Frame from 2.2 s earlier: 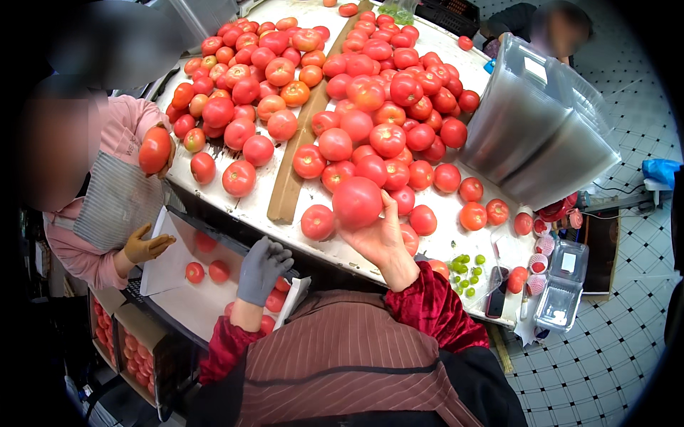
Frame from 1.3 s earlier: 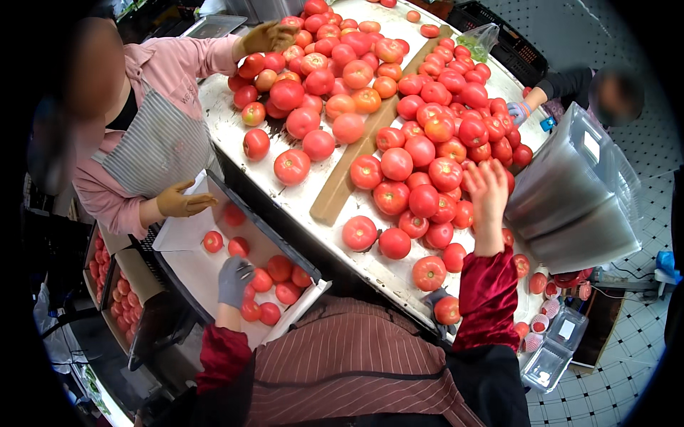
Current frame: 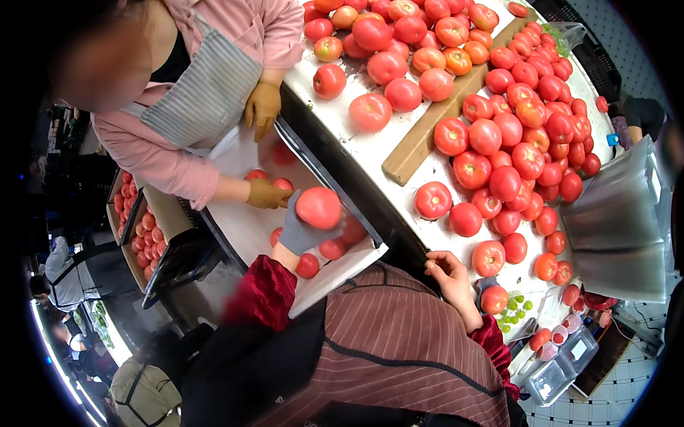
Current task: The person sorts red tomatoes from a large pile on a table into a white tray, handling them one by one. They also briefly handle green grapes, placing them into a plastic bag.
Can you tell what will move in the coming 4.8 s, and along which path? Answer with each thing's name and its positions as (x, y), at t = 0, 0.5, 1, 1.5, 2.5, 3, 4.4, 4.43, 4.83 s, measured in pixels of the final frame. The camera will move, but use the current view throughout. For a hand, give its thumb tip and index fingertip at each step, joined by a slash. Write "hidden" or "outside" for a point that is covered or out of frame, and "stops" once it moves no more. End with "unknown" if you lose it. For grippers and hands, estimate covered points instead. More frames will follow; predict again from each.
orange-red tomato: (318, 207) (387, 186) (435, 168) stops
red tomato: (354, 230) (354, 230) (354, 230) (358, 232) (418, 220) (446, 216) (572, 185) (571, 183) (577, 159)
left hand: (332, 212)/(332, 199) (402, 195)/(387, 171) (297, 167)/(302, 165) (366, 229)/(367, 218) (391, 197)/(418, 195) (422, 231)/(412, 184) (382, 165)/(385, 162) (359, 173)/(361, 171) (247, 230)/(249, 227)
right hand: (427, 265)/(427, 256) (426, 260)/(426, 252) (424, 260)/(424, 251) (418, 273)/(420, 264) (428, 244)/(471, 202) (464, 218)/(465, 197) (560, 189)/(574, 189) (560, 184)/(575, 184) (573, 152)/(587, 153)

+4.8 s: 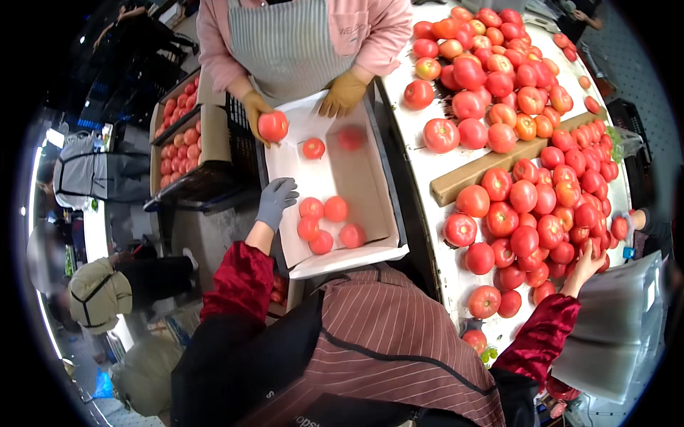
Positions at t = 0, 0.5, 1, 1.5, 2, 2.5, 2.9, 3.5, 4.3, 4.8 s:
orange-red tomato: (336, 208) (340, 213) (377, 194) (449, 233) (604, 221) hidden hidden hidden hidden hidden
red tomato: (311, 209) (311, 209) (311, 209) (311, 209) (318, 208) (386, 175) (473, 193) (512, 217) (605, 233) hidden
red tomato: (308, 227) (308, 227) (308, 227) (308, 227) hidden hidden hidden hidden (324, 239) (400, 198)
left hand: (290, 181)/(292, 181) (337, 218)/(346, 203) (351, 178)/(393, 185) (337, 186)/(328, 177) (319, 222)/(313, 195) (361, 151)/(389, 162) (449, 167)/(462, 177) (355, 204)/(349, 194) (326, 255)/(320, 225) (383, 172)/(393, 180)
right hand: (590, 240)/(602, 247) (500, 254)/(519, 236) (444, 245)/(479, 216) (458, 242)/(486, 222) (615, 226)/(611, 228) (580, 214)/(590, 214) (484, 226)/(535, 198) (526, 226)/(507, 206) (607, 235)/(611, 238) (472, 227)/(507, 202)

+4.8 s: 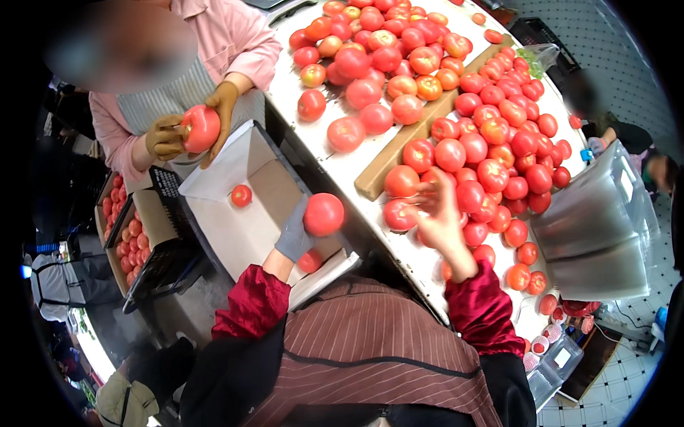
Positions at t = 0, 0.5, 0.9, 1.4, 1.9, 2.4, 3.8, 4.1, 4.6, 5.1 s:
red tomato: (323, 215) (404, 197) (457, 180) (544, 145) hidden hidden hidden hidden hidden hidden
red tomato: (284, 279) (284, 279) (284, 279) (288, 243) (362, 209) (438, 188) hidden hidden hidden hidden
red tomato: (309, 260) (309, 260) (309, 260) (309, 260) (309, 260) (309, 260) (363, 223) (410, 199) (548, 151) hidden
left hand: (302, 195)/(317, 197) (324, 203)/(328, 200) (307, 254)/(292, 233) (296, 241)/(282, 234) (329, 193)/(361, 198) (313, 214)/(313, 209) (350, 200)/(377, 204) (330, 197)/(343, 218) (346, 216)/(351, 227) (341, 225)/(345, 228)
right hand: (405, 210)/(431, 171) (433, 192)/(410, 186) (486, 179)/(460, 168) (559, 147)/(555, 143) (365, 237)/(398, 178) (454, 187)/(426, 181) (367, 256)/(390, 187) (449, 194)/(413, 187) (564, 159)/(552, 150) (535, 191)/(520, 183)

